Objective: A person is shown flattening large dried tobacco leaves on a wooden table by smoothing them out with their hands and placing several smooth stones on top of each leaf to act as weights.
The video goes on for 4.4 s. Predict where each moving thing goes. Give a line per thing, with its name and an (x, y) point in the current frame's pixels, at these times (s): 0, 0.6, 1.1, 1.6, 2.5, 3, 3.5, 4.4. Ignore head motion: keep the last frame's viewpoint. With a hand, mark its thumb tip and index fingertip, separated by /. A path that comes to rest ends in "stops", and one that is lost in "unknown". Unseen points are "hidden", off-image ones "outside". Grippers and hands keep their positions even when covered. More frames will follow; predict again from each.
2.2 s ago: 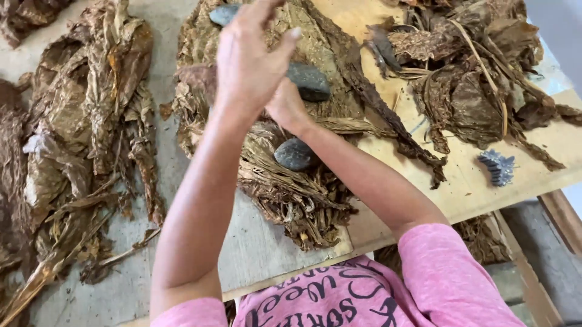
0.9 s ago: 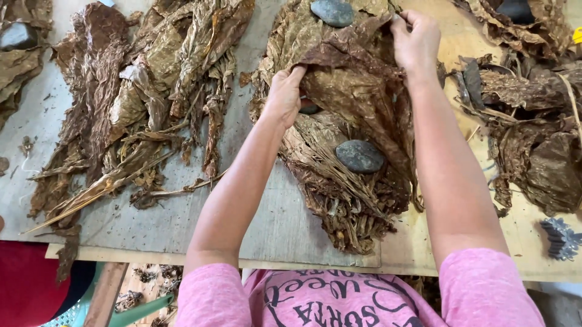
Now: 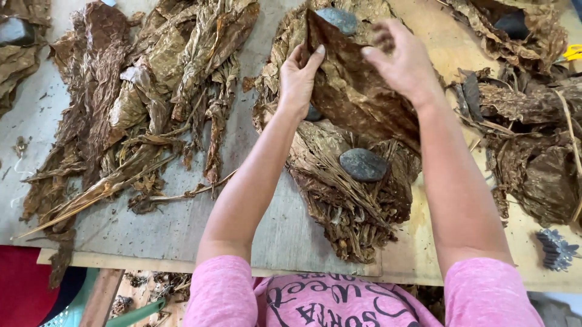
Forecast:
large dried tobacco leaf: (356, 89) (340, 75) (337, 72) (338, 65) (361, 51) (351, 60) (372, 55) (382, 58)
left hand: (324, 50)/(319, 46) (306, 50)/(309, 44) (290, 23)/(292, 25) (265, 21)/(263, 21) (278, 12)/(284, 8) (318, 30)/(325, 38) (355, 60)/(355, 66) (354, 50)/(357, 57)
right hand: (362, 52)/(368, 29) (344, 9)/outside (349, 17)/(347, 29) (357, 17)/(355, 27) outside outside outside outside/(422, 19)

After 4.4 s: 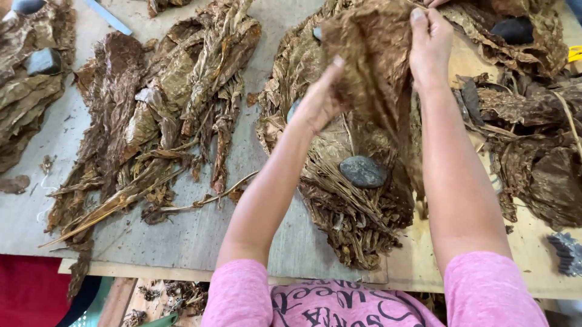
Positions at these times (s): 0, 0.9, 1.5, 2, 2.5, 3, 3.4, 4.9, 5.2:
large dried tobacco leaf: (375, 68) (376, 84) (364, 87) (359, 89) (351, 91) (350, 80) (346, 81) (373, 61) (348, 77)
left hand: (345, 62)/(352, 68) (329, 61)/(328, 60) (314, 55)/(315, 54) (301, 64)/(304, 68) (303, 63)/(301, 66) (301, 53)/(306, 58) (294, 57)/(298, 64) (300, 48)/(304, 51) (289, 71)/(296, 73)
right hand: (416, 12)/(411, 30) (428, 48)/(421, 49) (407, 87)/(410, 51) (415, 76)/(423, 83) (390, 86)/(392, 83) (374, 44)/(372, 46) (373, 51)/(371, 53) (410, 1)/outside (391, 41)/(386, 48)

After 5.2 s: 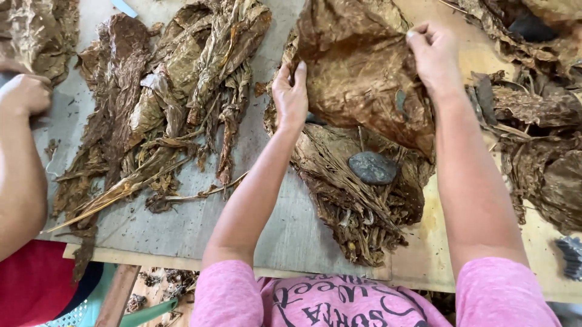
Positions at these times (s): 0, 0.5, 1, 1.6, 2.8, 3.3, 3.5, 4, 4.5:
large dried tobacco leaf: (362, 73) (352, 76) (340, 73) (346, 77) (395, 70) (393, 64) (386, 84) (378, 81) (374, 94)
left hand: (302, 64)/(309, 66) (303, 35)/(298, 31) (296, 37)/(296, 25) (297, 42)/(300, 35) (334, 57)/(336, 62) (360, 66)/(359, 68) (347, 55)/(350, 58) (329, 59)/(317, 53) (357, 90)/(332, 86)
right hand: (409, 37)/(404, 44) (391, 47)/(384, 41) (355, 40)/(353, 35) (386, 16)/(397, 48) outside outside/(449, 6) (410, 57)/(395, 74) (439, 55)/(434, 55) (406, 106)/(423, 84)

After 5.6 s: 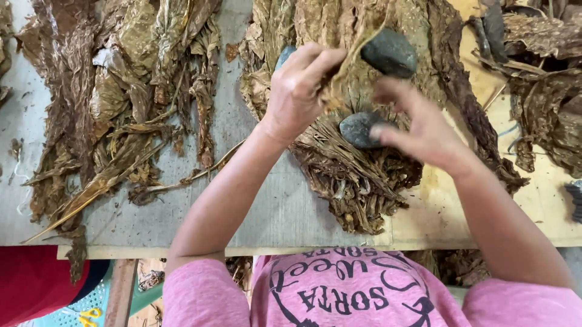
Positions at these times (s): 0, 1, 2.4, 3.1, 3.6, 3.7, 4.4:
large dried tobacco leaf: (346, 45) (355, 62) (331, 69) (326, 60) (325, 52) (325, 52) (341, 52)
oval speckled gray stone: (366, 130) (420, 79) (387, 100) (353, 138) stops
left hand: (346, 69)/(342, 57) (368, 121)/(376, 122) (327, 159)/(362, 154) (313, 178)/(357, 164) (310, 115)/(327, 102) (297, 60)/(290, 50) (279, 19)/(275, 16)
right hand: (370, 128)/(373, 84) (449, 83)/(416, 67) (386, 123)/(386, 78) (359, 163)/(347, 127) (351, 155)/(333, 125) (354, 146)/(337, 124) (406, 40)/(403, 35)

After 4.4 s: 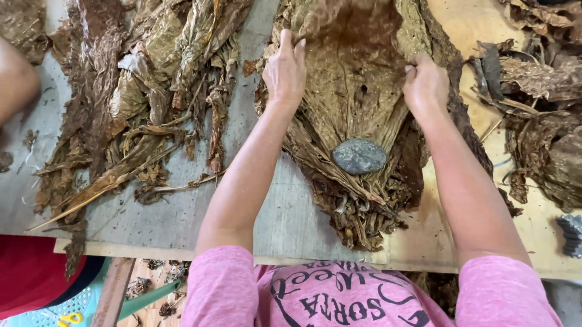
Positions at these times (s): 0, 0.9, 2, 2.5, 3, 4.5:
large dried tobacco leaf: (353, 77) (337, 71) (333, 57) (318, 82) (322, 85) (336, 72)
angular blue-gray stone: (301, 86) (301, 86) (314, 113) (341, 34) (309, 45) (302, 77)
left hand: (298, 43)/(295, 41) (310, 51)/(305, 56) (312, 38)/(306, 57) (294, 97)/(294, 99) (283, 101)/(287, 101) (354, 75)/(348, 51)
right hand: (413, 73)/(410, 68) (364, 66)/(374, 54) (323, 139)/(287, 99) (342, 23)/(334, 18) (307, 59)/(297, 29) (403, 98)/(397, 61)

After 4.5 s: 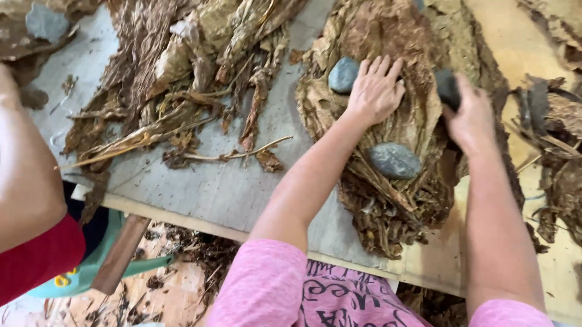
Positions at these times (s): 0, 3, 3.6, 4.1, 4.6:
oblong dark gray stone: (447, 89) (479, 52) stops
left hand: (403, 84)/(400, 59) outside outside outside outside
right hand: (450, 115)/(452, 76) (425, 30)/(431, 20) (433, 15)/(433, 10) (454, 25)/(452, 23) (442, 44)/(444, 43)

